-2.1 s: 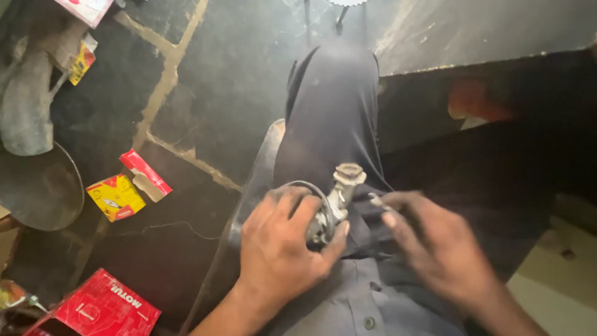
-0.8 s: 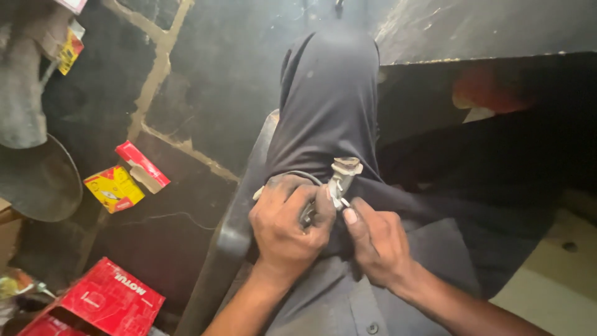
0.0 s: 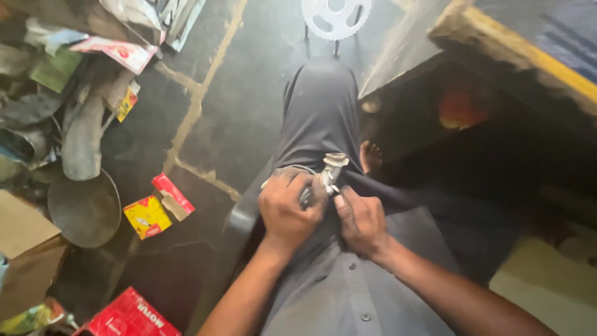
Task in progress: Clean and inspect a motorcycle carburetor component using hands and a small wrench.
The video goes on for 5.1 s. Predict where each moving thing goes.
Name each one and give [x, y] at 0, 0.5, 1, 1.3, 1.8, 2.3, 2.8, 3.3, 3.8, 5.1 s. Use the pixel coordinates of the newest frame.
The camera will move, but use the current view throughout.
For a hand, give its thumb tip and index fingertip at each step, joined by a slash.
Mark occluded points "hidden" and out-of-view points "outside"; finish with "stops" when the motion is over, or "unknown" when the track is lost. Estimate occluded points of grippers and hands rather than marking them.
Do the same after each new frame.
metal carburetor body: [310, 195] [312, 223] [311, 251] [322, 255] [322, 252] [323, 245] [329, 243] [319, 252] [311, 252] [318, 325]
flanged metal intake pipe: [333, 170] [339, 190] [317, 209] [319, 200] [325, 204] [324, 206] [326, 209] [319, 208] [317, 202] [312, 318]
small open-ended wrench: [338, 192] [345, 212] [356, 232] [353, 232] [348, 231] [344, 225] [346, 228] [387, 204] [358, 233] [464, 321]
left hand: [320, 178]/[314, 183] [323, 206]/[317, 204] [324, 247]/[309, 227] [344, 205]/[309, 178] [339, 200]/[327, 176] [339, 203]/[327, 192] [342, 207]/[328, 194] [348, 217]/[331, 201] [346, 215]/[329, 197] [287, 314]/[327, 300]
right hand: [338, 205]/[338, 194] [349, 222]/[358, 224] [362, 250]/[367, 235] [371, 249]/[365, 231] [374, 251]/[363, 231] [348, 236]/[362, 231] [353, 236]/[362, 224] [407, 221]/[390, 198] [386, 272]/[364, 225] outside/[454, 313]

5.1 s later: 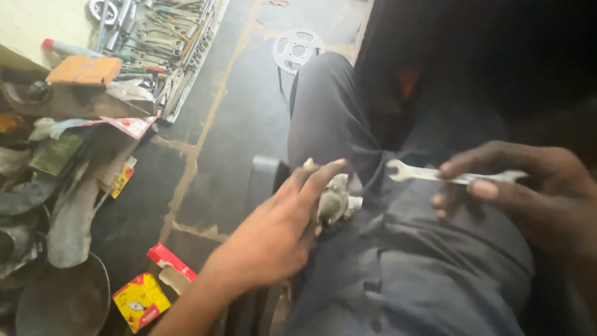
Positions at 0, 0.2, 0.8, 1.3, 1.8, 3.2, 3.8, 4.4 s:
metal carburetor body: [338, 207] [340, 215] [350, 202] [364, 196] [365, 196] [363, 227] [358, 232] [355, 210]
flanged metal intake pipe: [331, 203] [332, 213] [337, 183] [368, 172] [371, 173] [369, 200] [363, 209] [362, 185]
small open-ended wrench: [454, 176] [407, 217] [391, 184] [391, 182] [391, 186] [389, 212] [405, 198] [397, 194]
left hand: [310, 224]/[334, 159] [307, 242]/[339, 168] [348, 205]/[345, 155] [378, 212]/[373, 151] [382, 205]/[387, 162] [375, 248]/[386, 180] [369, 252]/[387, 195] [372, 230]/[385, 172]
right hand: [467, 193]/[446, 179] [428, 220]/[405, 203] [407, 188]/[386, 179] [391, 186]/[378, 192] [391, 191]/[404, 191] [398, 216]/[390, 225] [410, 198]/[405, 192] [407, 197]/[397, 197]

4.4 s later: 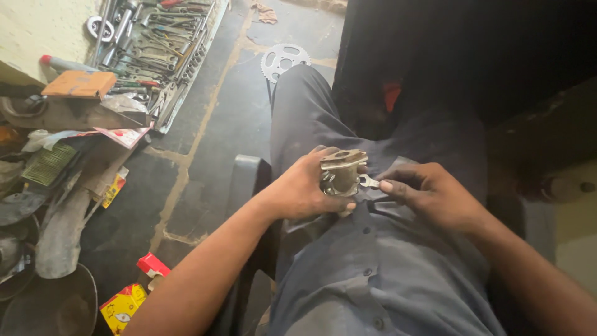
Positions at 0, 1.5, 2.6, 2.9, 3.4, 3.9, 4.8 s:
small open-ended wrench: [375, 184] [401, 214] stops
left hand: [352, 209]/[362, 160] [337, 197]/[351, 156] [328, 176]/[328, 165] [321, 174]/[320, 168] [321, 176]/[324, 157] [333, 185]/[324, 163] [335, 182]/[329, 171]
right hand: [383, 185]/[376, 188] [372, 183]/[370, 173] [359, 182]/[352, 169] [355, 187]/[351, 171] [363, 177]/[358, 167] [366, 183]/[352, 163] [363, 188]/[347, 152]

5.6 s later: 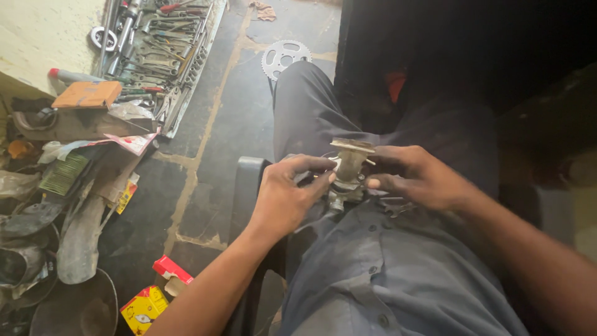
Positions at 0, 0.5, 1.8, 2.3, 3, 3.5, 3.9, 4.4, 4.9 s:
flanged metal intake pipe: [351, 161] [339, 164] [349, 163] [349, 164] [353, 171] [348, 164] [351, 160] stops
left hand: [331, 176]/[331, 163] [322, 179]/[321, 170] [327, 180]/[326, 176] [329, 178]/[325, 173] [331, 190]/[331, 180] [327, 175]/[318, 175] [323, 177]/[331, 167] [332, 176]/[323, 170] [331, 176]/[335, 167]
right hand: [368, 183]/[349, 156] [360, 180]/[354, 162] outside outside [358, 183]/[347, 142] [356, 182]/[342, 142] [353, 178]/[343, 139] [350, 176]/[339, 136] [355, 177]/[344, 140]

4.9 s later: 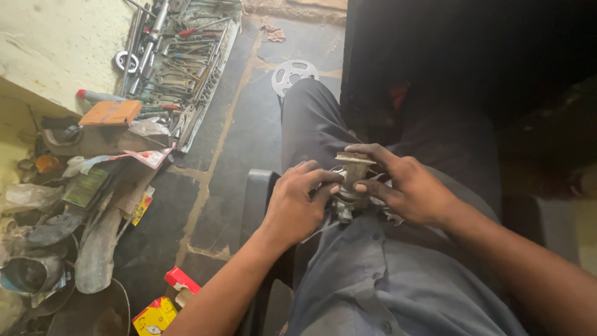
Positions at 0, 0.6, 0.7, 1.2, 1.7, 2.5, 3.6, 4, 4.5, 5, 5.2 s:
left hand: [334, 188]/[338, 179] [333, 190]/[337, 181] [335, 190]/[334, 182] [333, 191]/[335, 181] [335, 187]/[332, 182] [333, 188]/[330, 178] [345, 198]/[335, 173] [339, 190]/[326, 181] [334, 190]/[333, 178] [335, 197]/[337, 174] [331, 186]/[336, 175]

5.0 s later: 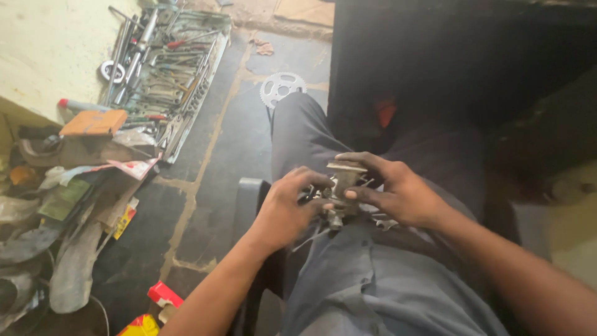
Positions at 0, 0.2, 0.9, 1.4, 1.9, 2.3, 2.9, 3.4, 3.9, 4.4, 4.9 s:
metal carburetor body: [336, 210] [338, 209] [341, 209] [341, 203] [345, 204] [344, 198] [334, 203] [331, 203] [335, 201] [334, 202] [339, 198]
flanged metal intake pipe: [346, 180] [346, 179] [344, 180] [345, 177] [351, 179] [353, 171] [421, 119] outside hidden hidden hidden
left hand: [329, 205]/[330, 182] [324, 194]/[329, 183] [328, 189]/[320, 182] [338, 49]/[322, 47] outside [324, 190]/[327, 134] [336, 225]/[330, 183] [334, 219]/[326, 193] [335, 221]/[330, 190] [334, 223]/[337, 190] [335, 225]/[337, 193]
right hand: [347, 195]/[336, 161] [346, 196]/[336, 160] [344, 194]/[335, 158] [348, 195]/[336, 159] [351, 194]/[340, 160] [355, 186]/[343, 154] [430, 123]/[427, 90] outside unknown

